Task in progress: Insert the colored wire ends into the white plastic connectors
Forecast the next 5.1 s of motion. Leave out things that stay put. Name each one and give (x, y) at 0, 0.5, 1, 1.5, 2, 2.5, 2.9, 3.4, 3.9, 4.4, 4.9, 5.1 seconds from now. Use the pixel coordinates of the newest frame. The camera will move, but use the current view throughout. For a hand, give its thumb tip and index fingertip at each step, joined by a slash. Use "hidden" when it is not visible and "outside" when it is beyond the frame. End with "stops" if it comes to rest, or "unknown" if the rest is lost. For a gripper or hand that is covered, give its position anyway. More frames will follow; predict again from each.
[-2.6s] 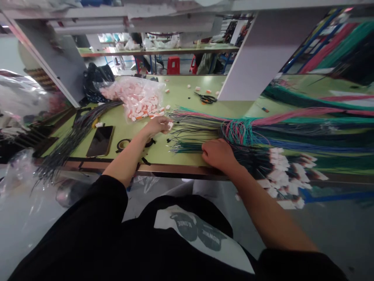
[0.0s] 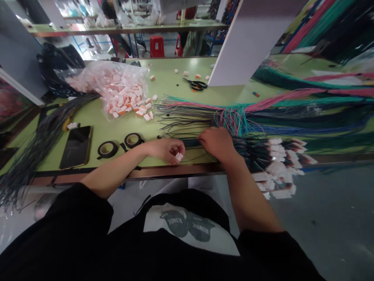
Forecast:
white plastic connector: (179, 156) (181, 157) (182, 160) (181, 160) (182, 161) (184, 166) (184, 166) (183, 151) (184, 148) (184, 149) (184, 151) (183, 152)
dark green wire: (194, 158) (196, 160) (196, 161) (196, 161) (196, 162) (198, 164) (198, 164) hidden hidden hidden hidden hidden
dark green wire: hidden hidden hidden (199, 139) (212, 134) (203, 136) (203, 135) (197, 139) (194, 150) (190, 150) (190, 153) (188, 155)
left hand: (178, 164)/(181, 156) (182, 163)/(189, 149) (182, 167)/(188, 155) (182, 166)/(186, 150) (183, 168)/(187, 149) (184, 173)/(189, 156) (185, 173)/(190, 153) (190, 157)/(187, 149) (190, 154)/(187, 147) (189, 155)/(186, 148) (188, 157)/(187, 150) (187, 159)/(185, 152)
right hand: (200, 138)/(199, 140) (206, 145)/(204, 146) (209, 144)/(202, 145) (201, 140)/(200, 144) (216, 130)/(215, 129) (204, 137)/(201, 137) (205, 136)/(200, 134) (200, 139)/(195, 141) (197, 151)/(195, 154) (191, 153)/(189, 156) (190, 155)/(188, 159) (188, 156)/(187, 161)

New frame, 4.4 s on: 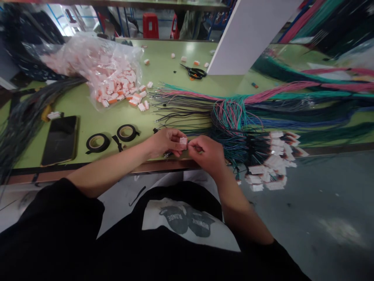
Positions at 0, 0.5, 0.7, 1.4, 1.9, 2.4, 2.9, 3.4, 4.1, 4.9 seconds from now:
dark blue wire: hidden hidden hidden (186, 136) (190, 140) (191, 142) (190, 142) (188, 143) (187, 139) hidden
right hand: (190, 146)/(188, 150) (189, 148)/(186, 153) (187, 149)/(186, 154) (186, 138)/(185, 135) (192, 140)/(188, 141) (195, 142)/(194, 147) (193, 143)/(193, 149) (189, 144)/(188, 148) (188, 142)/(187, 146) (196, 114)/(193, 115)

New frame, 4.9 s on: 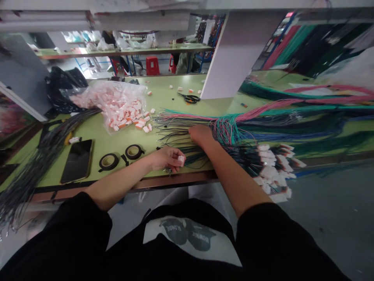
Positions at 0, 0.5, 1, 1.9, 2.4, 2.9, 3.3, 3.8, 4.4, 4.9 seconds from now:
white plastic connector: (182, 159) (179, 154) (178, 152) (178, 153) (179, 155) (179, 153) (180, 155) (179, 154) (177, 150) (177, 150)
black wire: (188, 131) (187, 133) (183, 146) (187, 154) (184, 155) hidden hidden hidden hidden hidden
gray wire: hidden hidden hidden hidden hidden hidden (188, 125) (191, 118) (179, 130) (186, 147)
left hand: (186, 164)/(183, 159) (184, 159)/(180, 154) (181, 157)/(181, 149) (184, 158)/(182, 151) (185, 160)/(182, 152) (184, 159)/(181, 153) (184, 159)/(182, 154) (185, 158)/(181, 154) (183, 154)/(180, 149) (182, 153)/(181, 148)
right hand: (193, 133)/(190, 134) (191, 133)/(189, 136) (184, 149)/(181, 150) (191, 154)/(188, 156) (184, 156)/(183, 160) unknown

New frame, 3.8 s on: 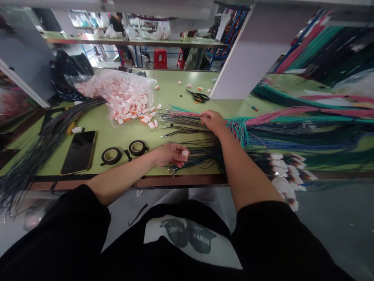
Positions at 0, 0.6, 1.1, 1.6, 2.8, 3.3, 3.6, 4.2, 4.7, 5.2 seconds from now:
white plastic connector: (185, 155) (184, 150) (183, 150) (183, 150) (186, 154) (186, 152) (186, 152) (184, 151) (182, 146) (182, 146)
gray wire: (200, 118) (188, 130) (193, 148) (192, 150) hidden hidden hidden hidden hidden hidden
gray wire: hidden hidden hidden hidden hidden (202, 110) (206, 115) (187, 136) (191, 143) (190, 145)
left hand: (191, 160)/(188, 154) (189, 155)/(186, 150) (188, 154)/(187, 148) (188, 154)/(187, 149) (190, 159)/(190, 153) (189, 158)/(189, 152) (188, 158)/(188, 153) (187, 157)/(187, 151) (185, 152)/(186, 144) (185, 152)/(187, 146)
right hand: (203, 118)/(200, 117) (192, 130)/(187, 131) (195, 150)/(193, 151) (194, 150)/(193, 153) (200, 118)/(198, 118) (205, 110)/(203, 109) (207, 113)/(206, 115) (190, 137)/(185, 137) (194, 145)/(190, 146) (193, 145)/(190, 147)

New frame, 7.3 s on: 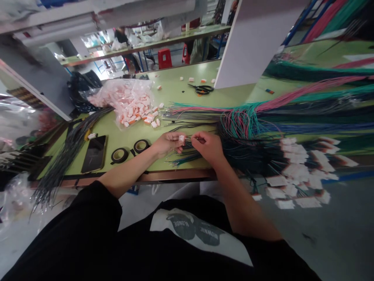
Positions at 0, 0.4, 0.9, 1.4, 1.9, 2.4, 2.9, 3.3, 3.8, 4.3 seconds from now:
white plastic connector: (182, 139) (182, 139) (183, 143) (183, 143) (185, 145) (186, 145) (185, 145) (183, 140) stops
pink wire: hidden hidden hidden hidden hidden (195, 106) (202, 95) (187, 107) (193, 135) (191, 137)
left hand: (187, 143)/(186, 138) (187, 144)/(187, 138) (189, 146)/(189, 141) (189, 148)/(189, 144) (190, 149)/(190, 143) (191, 149)/(191, 144) (191, 149)/(191, 144) (188, 143)/(187, 138) stops
right hand: (192, 139)/(190, 141) (194, 140)/(192, 142) (189, 142)/(188, 144) (189, 144)/(189, 148) (204, 110)/(203, 110) (197, 107)/(195, 108) (204, 93)/(202, 95) (187, 108)/(186, 109) (194, 135)/(192, 136) (192, 137)/(192, 139)

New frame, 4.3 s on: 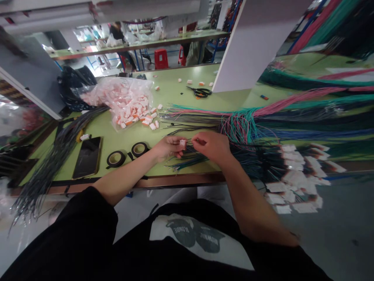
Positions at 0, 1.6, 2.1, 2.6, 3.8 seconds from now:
turquoise wire: hidden hidden (195, 104) (188, 135) (187, 138)

